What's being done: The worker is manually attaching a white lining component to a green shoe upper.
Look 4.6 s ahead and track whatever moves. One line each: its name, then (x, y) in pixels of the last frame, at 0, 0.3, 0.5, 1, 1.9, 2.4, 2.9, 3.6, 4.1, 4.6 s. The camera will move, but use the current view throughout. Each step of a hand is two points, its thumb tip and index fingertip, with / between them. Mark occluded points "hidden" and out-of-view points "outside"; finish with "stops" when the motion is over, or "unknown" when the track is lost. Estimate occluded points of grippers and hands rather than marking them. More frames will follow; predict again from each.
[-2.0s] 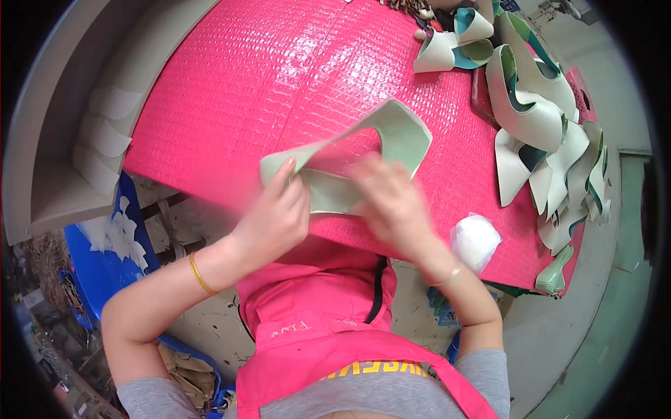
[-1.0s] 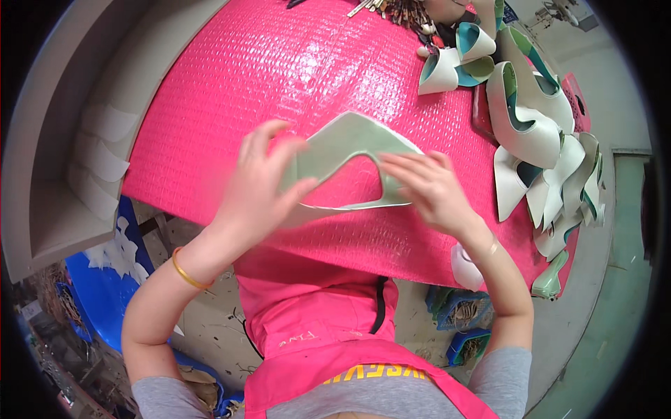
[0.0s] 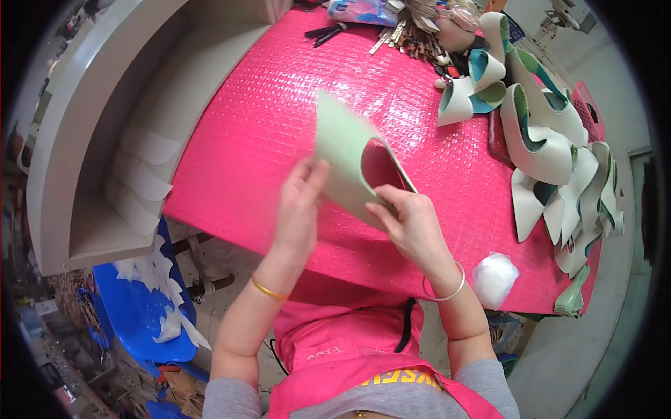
light green shoe upper: (351, 157) (338, 150) (368, 153) (369, 168) (392, 231) (568, 251) (570, 287) (572, 292) stops
green shoe upper with white and teal backing: (464, 101) (464, 101) (464, 101) (464, 101) (464, 101) (464, 101) (464, 101) (464, 99) (487, 80) (399, 108)
curled white and teal shoe upper: (486, 65) (486, 65) (486, 65) (486, 65) (486, 65) (486, 65) (486, 65) (490, 60) (493, 52) (503, 54)
left hand: (320, 162)/(332, 159) (321, 141)/(330, 137) (345, 131)/(353, 135) (343, 129)/(357, 126) (352, 316)/(353, 302) (440, 293)/(451, 278) (386, 271)/(390, 268) (463, 117)/(453, 101) (477, 114)/(479, 105) (373, 102)/(378, 87)
right hand: (372, 207)/(376, 201) (332, 193)/(353, 203) (351, 213)/(368, 224) (381, 300)/(393, 256) (412, 173)/(404, 175) (545, 302)/(550, 286) (570, 275)/(567, 283) (486, 86)/(477, 70) (503, 46)/(508, 45) (482, 122)/(477, 75)

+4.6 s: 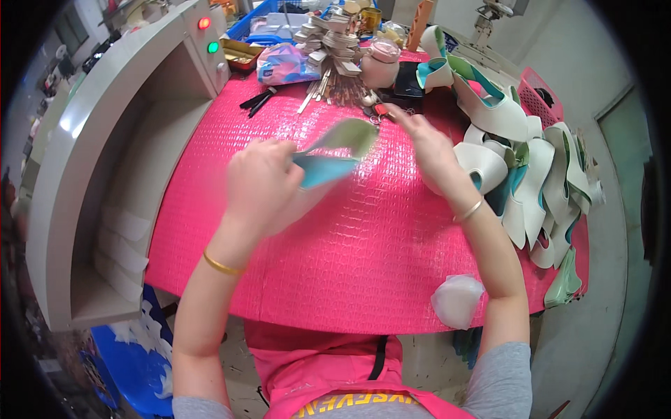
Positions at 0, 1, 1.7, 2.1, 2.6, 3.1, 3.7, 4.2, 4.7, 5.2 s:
green shoe upper with white and teal backing: (320, 168) (320, 244) (320, 244) (320, 244) (320, 244) (329, 254) (339, 302) (310, 324) (312, 318) (325, 321)
stack of white toe linings: (457, 301) (453, 300) (452, 295) (465, 313) (483, 275) stops
white toe lining piece: hidden hidden hidden (418, 328) (398, 290) (386, 235) (397, 286) (300, 286) (305, 280) (318, 283)
left hand: (290, 170)/(295, 154) (268, 198)/(265, 172) (436, 320)/(433, 329) (385, 333)/(383, 347) (404, 345)/(396, 347) (312, 220)/(305, 222) (323, 281)/(325, 265) (274, 276)/(287, 280) (286, 281)/(283, 291) (308, 292)/(310, 263)
right hand: (418, 153)/(402, 108) (469, 279)/(469, 276) (450, 320)/(453, 304) (484, 313)/(483, 310) (433, 354)/(435, 316) (398, 221)/(385, 214) (409, 271)/(389, 274) (316, 272)/(316, 275) (318, 272)/(326, 268) (347, 290)/(362, 278)

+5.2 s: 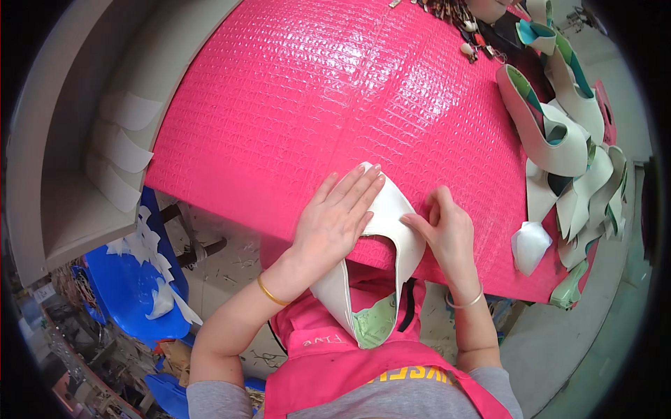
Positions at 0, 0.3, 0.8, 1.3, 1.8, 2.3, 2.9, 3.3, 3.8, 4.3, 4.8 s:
green shoe upper with white and teal backing: (372, 251) (367, 248) (361, 249) (381, 159) (381, 153) (381, 153) (381, 153) (384, 133) (435, 101) (421, 78) (463, 67)
white toe lining piece: (380, 204) (378, 199) (363, 200) (381, 93) (375, 95) (375, 95) (375, 95) (386, 94) hidden hidden hidden
long white heel lining piece: (131, 110) (131, 110) (131, 110) (131, 110) (127, 104) (163, 104) (342, 133) (552, 125) (585, 203) (580, 192) (587, 112)
left hand: (365, 213)/(379, 178) (361, 215)/(375, 179) (312, 262)/(327, 240) (170, 149)/(170, 135) (157, 106)/(157, 103) (132, 80)/(127, 76) (351, 165)/(340, 124) (391, 253)/(381, 216) (498, 169)/(489, 181) (497, 113)/(522, 135) unknown
right hand: (407, 220)/(427, 209) (391, 251)/(393, 205) (384, 246)/(379, 201) (426, 127)/(410, 95) (448, 147)/(438, 135) (385, 125)/(370, 103) (269, 51)/(261, 57) (566, 120)/(545, 86) (544, 209)/(565, 156) (523, 190)/(556, 121) (497, 203)/(566, 144)

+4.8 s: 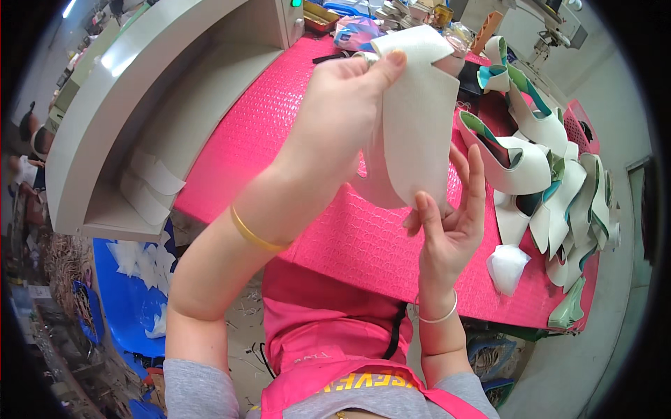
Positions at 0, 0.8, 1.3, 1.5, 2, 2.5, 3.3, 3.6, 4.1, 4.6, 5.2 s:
green shoe upper with white and teal backing: (398, 120) (413, 89) (392, 142) (389, 152) (369, 169) (374, 182) (342, 170) (362, 168) (391, 153) (366, 143) (334, 168)
long white heel lining piece: (417, 110) (438, 65) (405, 209) (397, 192) (361, 209) (367, 210) (324, 186) (341, 180) (397, 170) (357, 141) (278, 137)
left hand: (394, 46)/(413, 69) (434, 89)/(432, 78) (386, 211)/(395, 198) (380, 230)/(385, 220) (368, 203)/(362, 157) (356, 245)/(360, 218) (290, 147)/(321, 157) (307, 141)/(333, 155) (399, 210)/(393, 192) (347, 173)/(349, 164) (279, 151)/(259, 145)
right hand: (416, 201)/(471, 147) (401, 169)/(427, 142) (437, 213)/(443, 214) (415, 150)/(417, 141) (358, 186)/(362, 163) (385, 161)/(385, 158) (346, 212)/(342, 211) (346, 210)/(347, 210) (435, 154)/(407, 168) (353, 168)/(355, 153) (342, 116)/(354, 134)

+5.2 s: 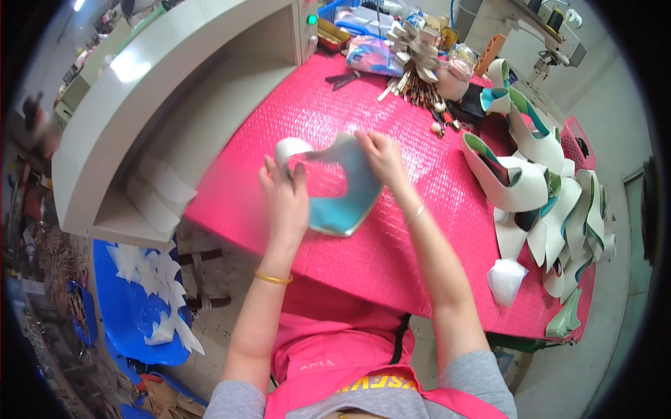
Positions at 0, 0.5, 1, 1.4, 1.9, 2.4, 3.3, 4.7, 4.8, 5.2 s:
green shoe upper with white and teal backing: (341, 183) (367, 172) (383, 184) (376, 187) (370, 194) (376, 206) (367, 213) (345, 196) stops
left hand: (294, 165)/(272, 157) (275, 142)/(349, 124) (325, 133)/(367, 134) (373, 253)/(384, 235) (359, 237)/(375, 217) (355, 239)/(383, 229) (370, 257)/(375, 243) (364, 229)/(352, 223) (365, 230)/(351, 224) (367, 238)/(371, 220)
right hand: (354, 133)/(363, 151) (378, 155)/(400, 134) (445, 128)/(437, 125) (423, 156)/(419, 167) (401, 140)/(401, 155) (395, 140)/(402, 158) (420, 247)/(415, 238) (383, 230)/(390, 215) stops

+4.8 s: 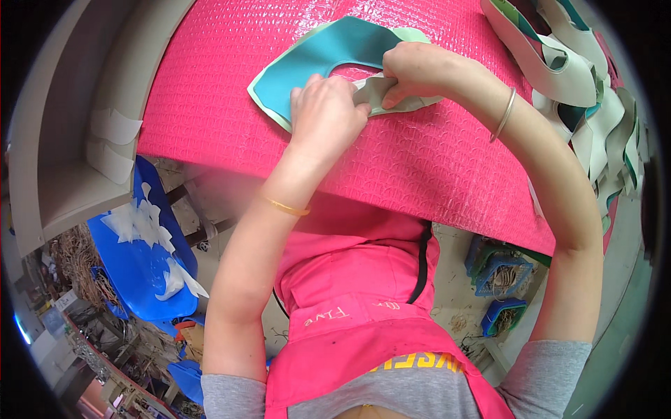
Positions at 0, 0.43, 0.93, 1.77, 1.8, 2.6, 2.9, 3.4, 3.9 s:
green shoe upper with white and teal backing: (330, 68) (326, 69) (330, 71) (345, 59) (348, 54) (426, 72) (416, 61) (456, 44) (430, 63)
left hand: (364, 108)/(345, 103) (368, 119)/(370, 93) (395, 139)/(395, 105) (429, 130)/(425, 102) (430, 130)/(425, 102) (430, 117)/(433, 95) (441, 116)/(441, 88) (438, 105)/(436, 103) (378, 133)/(377, 131)
right hand: (391, 107)/(399, 89) (395, 104)/(395, 86) (391, 91)/(396, 80) (423, 73)/(424, 69) (419, 69)/(422, 66) (413, 72)/(393, 59) (409, 65)/(388, 51) (470, 75)/(460, 60) (414, 101)/(406, 84)

